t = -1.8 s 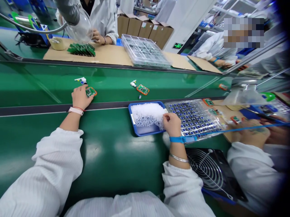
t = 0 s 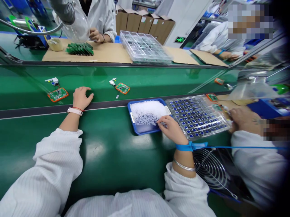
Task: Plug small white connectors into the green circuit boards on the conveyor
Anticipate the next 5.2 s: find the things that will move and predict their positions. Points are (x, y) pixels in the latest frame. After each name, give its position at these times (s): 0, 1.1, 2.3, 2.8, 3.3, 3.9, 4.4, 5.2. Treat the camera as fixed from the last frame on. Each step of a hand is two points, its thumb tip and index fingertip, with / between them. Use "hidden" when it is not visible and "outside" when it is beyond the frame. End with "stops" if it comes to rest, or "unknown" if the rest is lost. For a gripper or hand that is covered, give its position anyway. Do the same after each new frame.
green circuit board in orange case: (123, 88) (123, 88) (114, 120) (112, 129) (111, 131) (110, 131) (110, 131) (108, 136)
left hand: (93, 94)/(91, 91) (89, 89)/(87, 86) (114, 127)/(114, 116) (111, 136)/(112, 124) (110, 139)/(112, 126) (110, 139)/(112, 126) (111, 139)/(112, 126) (111, 144)/(113, 129)

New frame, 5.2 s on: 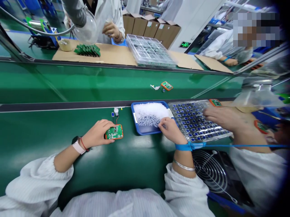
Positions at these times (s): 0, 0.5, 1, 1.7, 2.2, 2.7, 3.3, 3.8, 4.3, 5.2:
green circuit board in orange case: (114, 132) (111, 136) (112, 136) (115, 134) (115, 133) (114, 134) (114, 135) (114, 135) (89, 77) (71, 86)
green circuit board in orange case: (167, 86) (167, 86) (167, 86) (167, 86) (167, 86) (167, 86) (167, 86) (167, 86) (167, 86) (108, 82)
left hand: (114, 141)/(116, 127) (116, 127)/(118, 129) (115, 128)/(115, 131) (116, 130)/(116, 129) (116, 131)/(118, 128) (117, 129)/(118, 129) (116, 128)/(117, 131) (119, 140)/(118, 127) (95, 83)/(84, 74) (105, 86)/(102, 87)
right hand: (160, 124)/(160, 128) (118, 127)/(117, 130) (119, 128)/(119, 131) (160, 126)/(160, 129) (158, 126)/(159, 130) (143, 123)/(142, 126) (120, 129)/(120, 132) (120, 127)/(120, 130) (130, 123)/(125, 123) (157, 117)/(156, 117)

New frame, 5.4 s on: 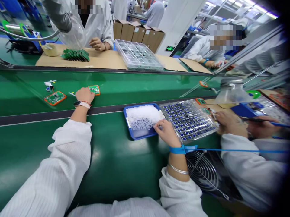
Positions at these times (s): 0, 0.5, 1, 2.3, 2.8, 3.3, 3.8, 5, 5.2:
green circuit board in orange case: (94, 90) (105, 104) (109, 142) (112, 138) (110, 139) (109, 141) (109, 141) (81, 97) (79, 97)
left hand: (92, 93)/(88, 93) (98, 102)/(94, 100) (107, 138)/(108, 137) (115, 147)/(116, 132) (114, 148)/(116, 133) (113, 133)/(114, 135) (112, 133)/(112, 136) (84, 101)/(77, 92) (82, 99)/(76, 92)
right hand: (155, 126)/(155, 128) (153, 127)/(152, 129) (129, 132)/(128, 135) (154, 126)/(154, 129) (152, 127)/(153, 130) (115, 133)/(115, 136) (116, 135)/(115, 138) (152, 130)/(146, 128) (152, 130)/(146, 128)

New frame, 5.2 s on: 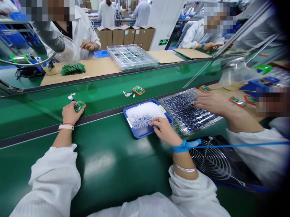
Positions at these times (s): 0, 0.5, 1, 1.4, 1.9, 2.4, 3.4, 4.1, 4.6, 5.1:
green circuit board in orange case: (80, 107) (75, 107) outside stops
green circuit board in orange case: (139, 90) (139, 90) (139, 90) (139, 90) (139, 90) (139, 90) (84, 102) (71, 104) (97, 132) (105, 148)
left hand: (84, 109)/(78, 103) (82, 107)/(78, 102) (83, 108)/(81, 105) (83, 108)/(81, 106) (84, 109)/(82, 106) (103, 108)/(101, 107) (97, 104)/(89, 101) (87, 105)/(78, 101) (108, 133)/(105, 122) (114, 137)/(115, 138)
right hand: (155, 126)/(149, 126) (157, 125)/(152, 126) (155, 126)/(149, 125) (156, 124)/(151, 123) (155, 124)/(149, 124) (155, 123)/(155, 126) (153, 125)/(154, 129) (154, 125)/(154, 128) (154, 124)/(155, 128) (116, 137)/(115, 141)

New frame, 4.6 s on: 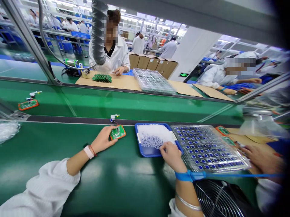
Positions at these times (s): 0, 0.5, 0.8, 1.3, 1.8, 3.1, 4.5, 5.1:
green circuit board in orange case: (118, 133) (117, 150) (116, 149) (117, 150) (117, 149) (115, 144) (121, 141) (105, 107)
left hand: (117, 139)/(117, 128) (123, 144)/(123, 146) (121, 144)/(121, 147) (122, 143)/(122, 147) (122, 143)/(121, 146) (123, 143)/(123, 143) (122, 152)/(124, 136) (102, 112)/(99, 103)
right hand: (162, 147)/(162, 151) (124, 145)/(122, 149) (123, 144)/(123, 147) (125, 144)/(124, 147) (125, 145)/(124, 148) (135, 143)/(134, 147) (165, 139)/(165, 140) (164, 141)/(166, 142)

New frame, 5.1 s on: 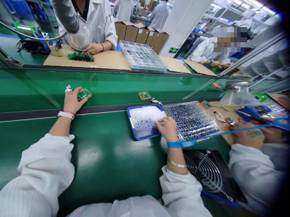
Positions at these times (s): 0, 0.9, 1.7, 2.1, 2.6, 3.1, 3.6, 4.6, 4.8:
green circuit board in orange case: (84, 95) (64, 97) stops
green circuit board in orange case: (145, 96) (145, 96) (145, 96) (145, 96) (119, 96) (115, 95) (118, 104) (116, 118) (115, 120)
left hand: (88, 100)/(82, 89) (85, 98)/(83, 94) (86, 99)/(84, 96) (86, 99)/(85, 97) (112, 103)/(109, 92) (110, 101)/(107, 92) (113, 103)/(107, 99) (116, 125)/(113, 112) (117, 125)/(116, 113)
right hand: (156, 122)/(158, 123) (158, 125)/(158, 126) (158, 129)/(155, 130) (159, 129)/(155, 129) (159, 130)/(154, 130) (160, 129)/(155, 130) (157, 128)/(157, 131) stops

